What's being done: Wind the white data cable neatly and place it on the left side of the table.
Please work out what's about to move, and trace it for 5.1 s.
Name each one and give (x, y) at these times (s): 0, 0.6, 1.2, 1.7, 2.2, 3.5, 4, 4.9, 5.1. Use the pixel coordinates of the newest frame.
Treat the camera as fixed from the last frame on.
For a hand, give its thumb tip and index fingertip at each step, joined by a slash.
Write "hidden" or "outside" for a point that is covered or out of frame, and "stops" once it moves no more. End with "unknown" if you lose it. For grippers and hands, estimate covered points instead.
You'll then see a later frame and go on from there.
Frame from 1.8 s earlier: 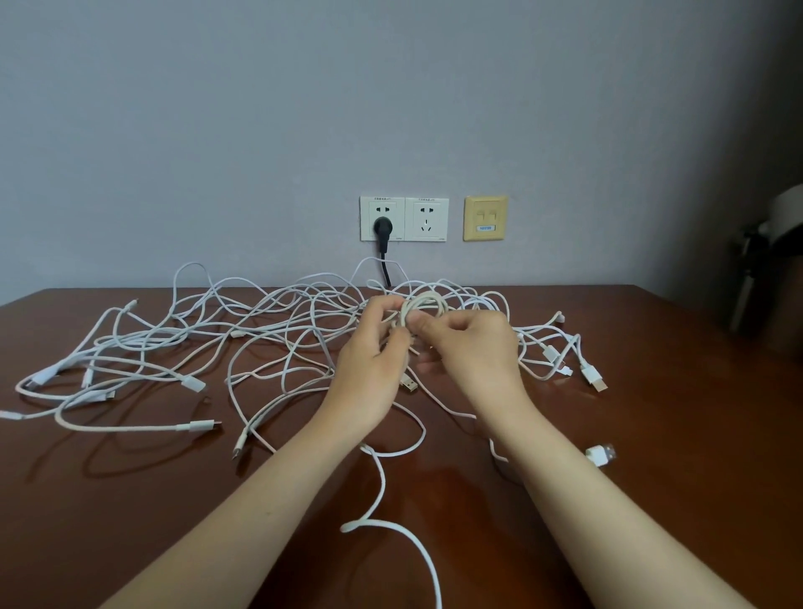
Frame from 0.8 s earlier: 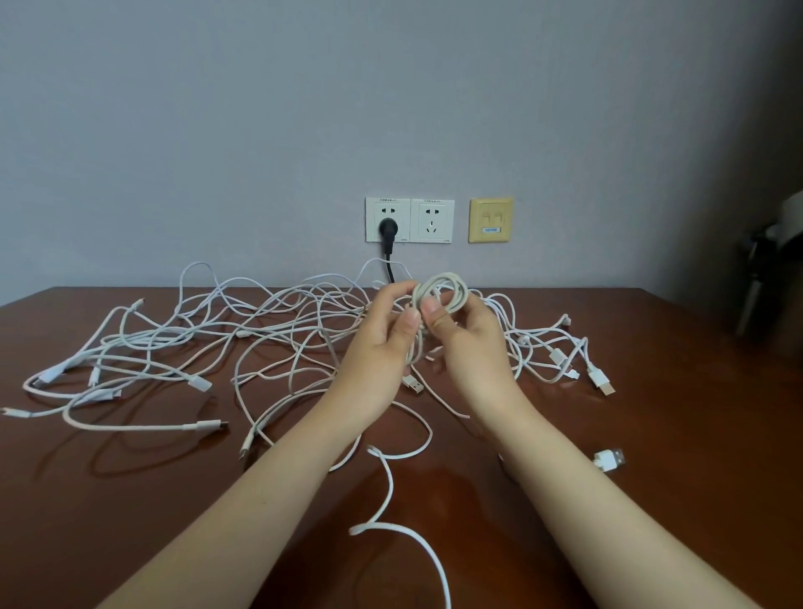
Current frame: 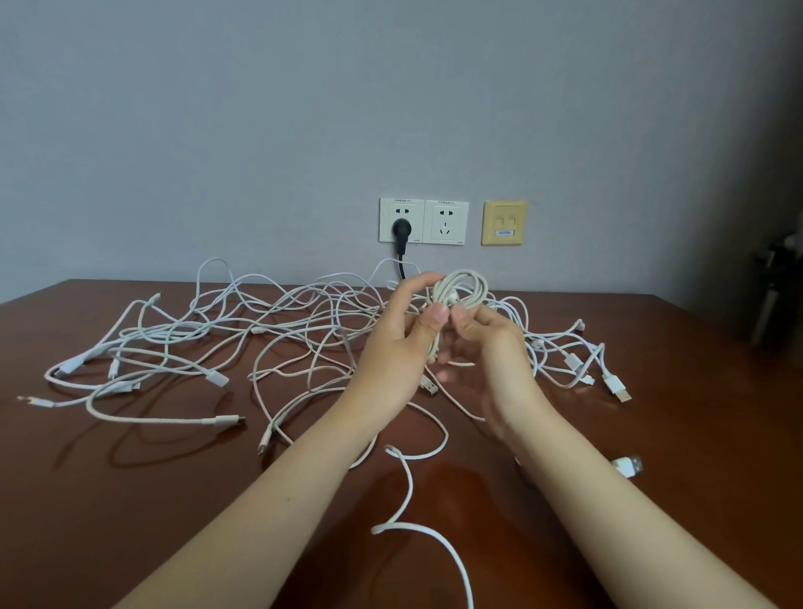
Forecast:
off-white coiled data cable: (448, 305) (453, 307) (435, 309) (366, 258) (291, 234) outside outside outside outside
left hand: (446, 297)/(454, 280) (460, 292)/(463, 281) (416, 296)/(439, 281) (341, 260)/(341, 216) (214, 194)/(213, 194) outside outside outside/(67, 315) (114, 312)/(172, 324)
right hand: (443, 306)/(433, 317) (444, 295)/(440, 306) (441, 298)/(442, 316) (347, 279)/(353, 240) (278, 223)/(257, 205) outside outside (158, 327)/(150, 329) (273, 327)/(261, 331)

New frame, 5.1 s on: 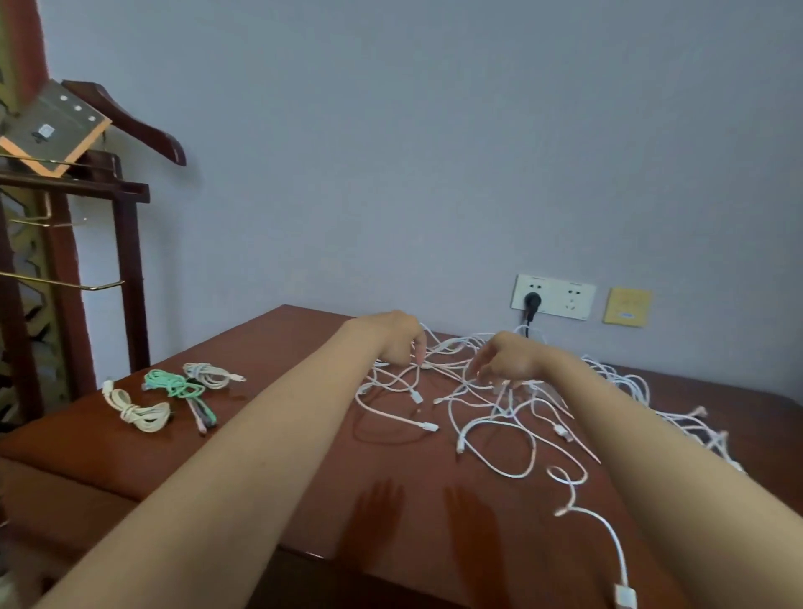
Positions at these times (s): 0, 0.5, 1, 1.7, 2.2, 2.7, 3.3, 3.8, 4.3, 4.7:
white USB data cable: (572, 458) (567, 474) (586, 416) (599, 384) (570, 378) (571, 417) (575, 405) (562, 373) (541, 403) (534, 416)
left hand: (401, 351)/(422, 362) (510, 433)/(514, 438) (517, 435)/(520, 434) (539, 372)/(552, 373) (569, 406)/(587, 419) (537, 406)/(564, 417) (552, 432)/(553, 409) (537, 371)/(555, 378) (532, 382)/(553, 379) (510, 356)/(537, 356)
right hand: (484, 374)/(470, 375) (552, 482)/(582, 491) (624, 421)/(603, 427) (628, 386)/(632, 353) (589, 388)/(575, 365) (545, 447)/(530, 424) (591, 408)/(584, 403) (568, 375)/(568, 382) (550, 404)/(545, 418) (533, 402)/(531, 410)

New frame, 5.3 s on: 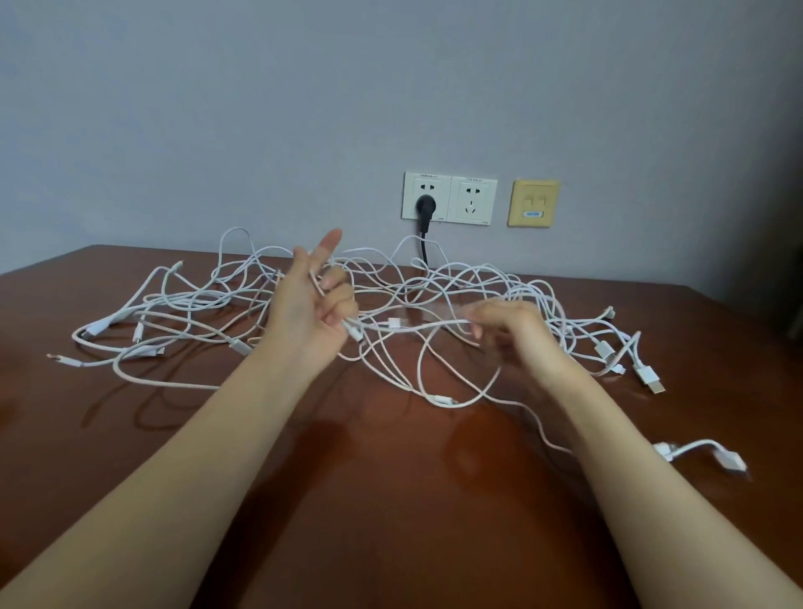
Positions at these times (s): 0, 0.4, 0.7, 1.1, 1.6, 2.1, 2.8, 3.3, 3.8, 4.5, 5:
white USB data cable: (420, 328) (420, 310) (420, 319) (438, 328) (425, 315) (415, 314) (427, 328) (436, 350) (413, 333) (417, 363) (395, 303)
left hand: (311, 242)/(348, 233) (396, 267)/(438, 290) (423, 274)/(448, 309) (441, 349)/(456, 335) (428, 329)/(434, 336) (433, 307)/(424, 311) (439, 293)/(449, 323) (469, 315)/(483, 384) (436, 300)/(461, 350) (446, 361)/(474, 389) (407, 292)/(436, 285)
right hand: (459, 311)/(477, 334) (413, 299)/(405, 307) (421, 286)/(433, 260) (460, 288)/(441, 279) (450, 290)/(435, 291) (431, 318)/(426, 314) (438, 306)/(445, 318) (457, 305)/(463, 315) (455, 319)/(456, 330) (443, 312)/(416, 304) (462, 290)/(451, 305)

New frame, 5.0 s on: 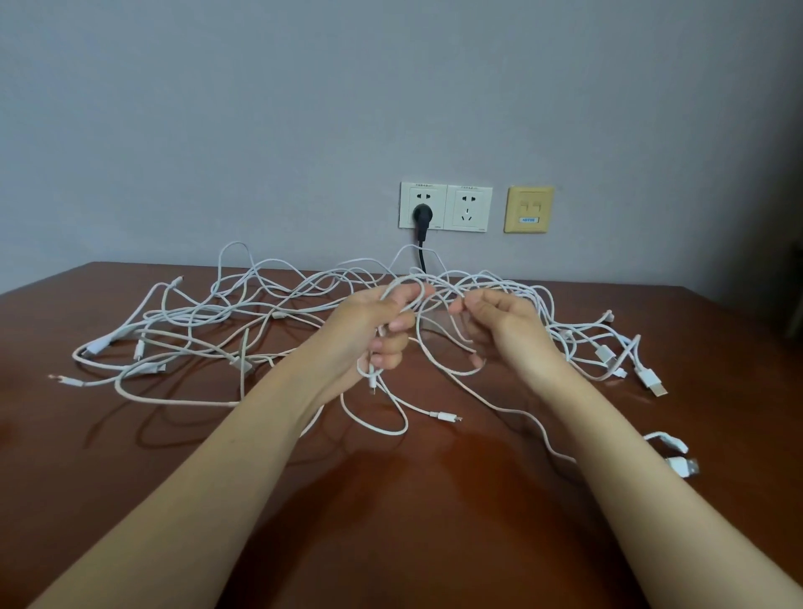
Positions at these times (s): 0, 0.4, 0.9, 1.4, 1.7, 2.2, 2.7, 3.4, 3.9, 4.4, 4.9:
white USB data cable: (395, 314) (407, 309) (404, 312) (365, 320) (361, 319) (339, 328) (362, 341) (414, 336) (412, 342) (409, 332) (389, 317)
left hand: (408, 302)/(436, 295) (407, 297)/(420, 292) (409, 303)/(416, 311) (373, 286)/(387, 289) (363, 277)/(368, 277) (315, 266)/(326, 275) (346, 252)/(386, 275) (450, 301)/(426, 343) (462, 339)/(448, 360) (417, 283)/(430, 326) (401, 269)/(418, 295)
right hand: (461, 299)/(451, 315) (431, 314)/(418, 338) (421, 334)/(426, 355) (407, 315)/(417, 340) (403, 317)/(422, 341) (415, 320)/(408, 320) (361, 368)/(362, 364) (427, 341)/(434, 324) (421, 314)/(422, 323) (445, 290)/(425, 314) (406, 324)/(403, 353)

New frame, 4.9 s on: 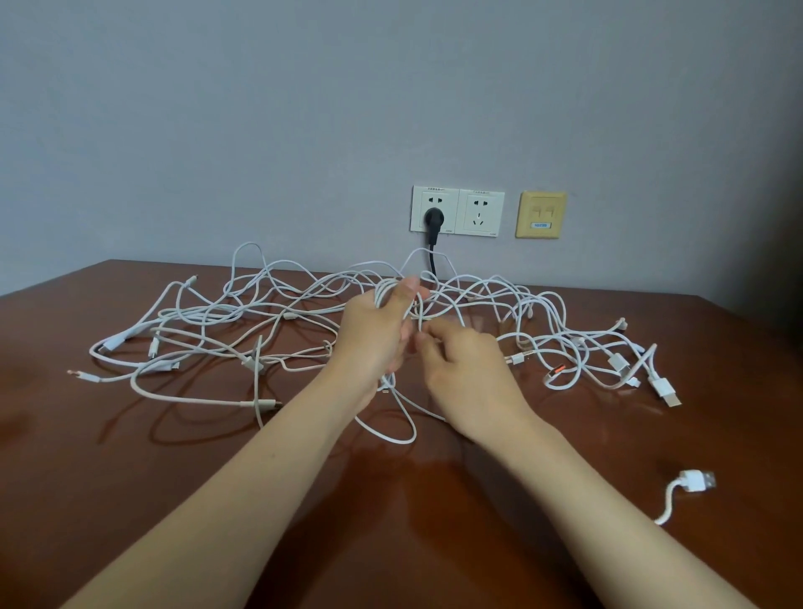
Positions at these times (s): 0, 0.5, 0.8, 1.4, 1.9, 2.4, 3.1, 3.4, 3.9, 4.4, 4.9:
white USB data cable: (401, 320) (414, 314) (399, 307) (367, 324) (393, 315) (356, 328) (404, 354) (433, 362) (424, 349) (405, 339) (427, 351)
left hand: (414, 273)/(431, 299) (441, 283)/(456, 311) (395, 264)/(413, 299) (354, 263)/(378, 277) (379, 254)/(399, 272) (330, 257)/(350, 267) (397, 251)/(436, 326) (502, 356)/(461, 363) (457, 330)/(458, 356) (425, 304)/(434, 333) (442, 371)/(457, 358)
right hand: (418, 328)/(416, 357) (433, 313)/(434, 348) (411, 322)/(411, 350) (384, 327)/(385, 373) (398, 325)/(411, 366) (416, 336)/(427, 361) (393, 338)/(439, 318) (437, 298)/(467, 309) (455, 323)/(461, 364) (470, 305)/(464, 334) (424, 314)/(440, 324)

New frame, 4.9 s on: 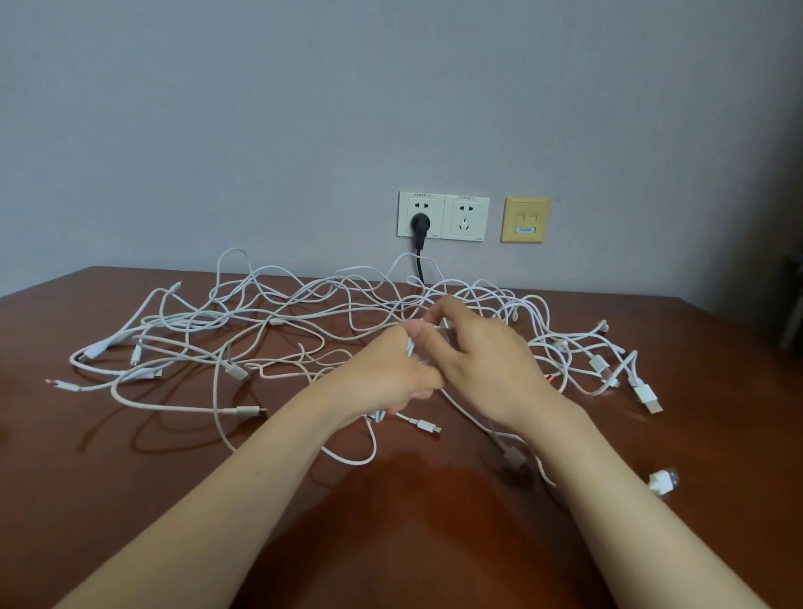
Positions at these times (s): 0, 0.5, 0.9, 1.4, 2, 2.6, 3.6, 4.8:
white USB data cable: (409, 355) (441, 357) (441, 360) (451, 343) (449, 359) (415, 308) (456, 350) (389, 313)
left hand: (425, 375)/(439, 361) (465, 352)/(471, 347) (454, 357)/(471, 386) (447, 351)/(447, 373) (441, 367)/(429, 389) (403, 315)/(413, 340) (441, 356)/(442, 384) (373, 309)/(375, 334)
right hand: (406, 319)/(423, 328) (450, 306)/(459, 344) (461, 304)/(464, 342) (470, 281)/(481, 328) (453, 304)/(451, 321) (421, 325)/(405, 353) (462, 311)/(454, 326) (404, 330)/(412, 340)

